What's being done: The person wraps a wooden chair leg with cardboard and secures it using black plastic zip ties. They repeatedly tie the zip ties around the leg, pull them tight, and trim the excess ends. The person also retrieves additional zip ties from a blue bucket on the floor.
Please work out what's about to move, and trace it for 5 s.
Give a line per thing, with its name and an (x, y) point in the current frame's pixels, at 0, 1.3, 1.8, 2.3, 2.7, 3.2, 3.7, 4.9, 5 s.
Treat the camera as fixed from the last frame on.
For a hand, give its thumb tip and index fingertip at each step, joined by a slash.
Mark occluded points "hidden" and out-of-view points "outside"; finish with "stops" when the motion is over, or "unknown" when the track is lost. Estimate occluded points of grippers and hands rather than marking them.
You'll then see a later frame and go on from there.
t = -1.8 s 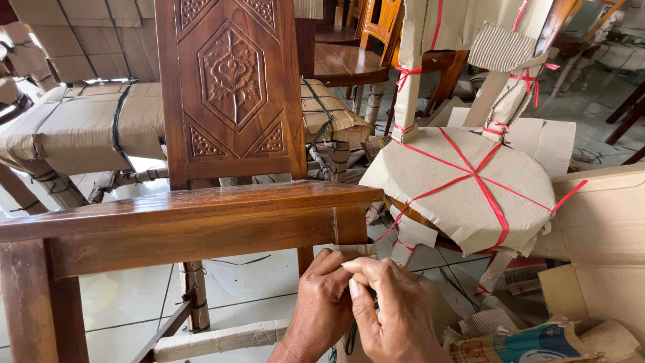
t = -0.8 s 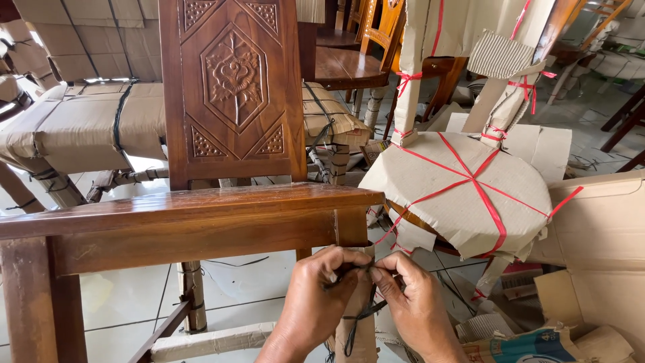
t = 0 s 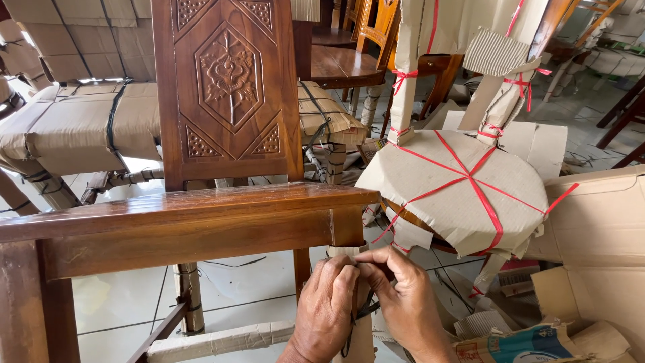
left hand: (353, 276)/(355, 270) (336, 270)/(332, 271) (330, 264)/(326, 274) (327, 265)/(322, 280) (325, 264)/(331, 278) (326, 253)/(338, 271) (352, 274)/(351, 267) (346, 263)/(345, 266) (344, 261)/(342, 265)
right hand: (363, 265)/(357, 264) (391, 258)/(390, 265) (396, 259)/(388, 271) (394, 252)/(388, 261) (395, 249)/(389, 256) (380, 267)/(371, 282) (375, 275)/(370, 286) (361, 270)/(359, 264) (363, 270)/(362, 268)

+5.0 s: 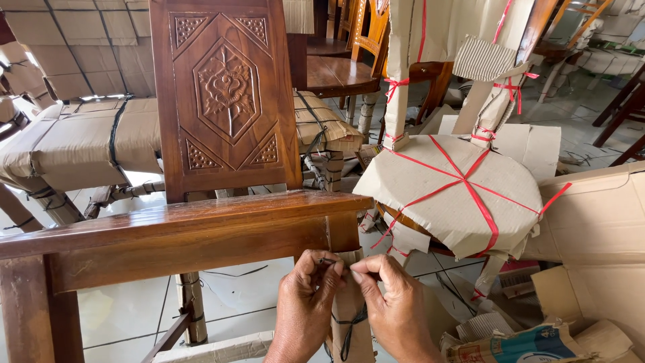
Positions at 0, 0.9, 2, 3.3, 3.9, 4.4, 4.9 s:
left hand: (340, 265)/(338, 269) (337, 281)/(320, 239) (341, 278)/(339, 272) (308, 273)/(299, 264) (107, 322)/(25, 324) (63, 362)/outside outside
right hand: (358, 273)/(358, 272) (352, 272)/(341, 257) (352, 269)/(349, 273) (397, 261)/(393, 244) (389, 319)/(364, 293) unknown

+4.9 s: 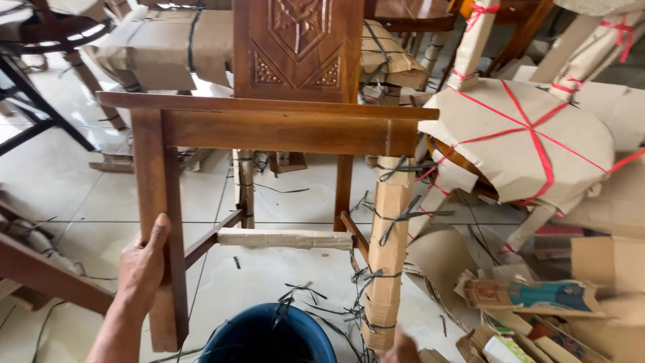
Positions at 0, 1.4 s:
blue printed cardboard piece: (529, 294) (549, 266)
left hand: (165, 218)/(170, 244) (172, 233)/(180, 256)
right hand: (420, 336)/(401, 337) (517, 247)/(514, 238)

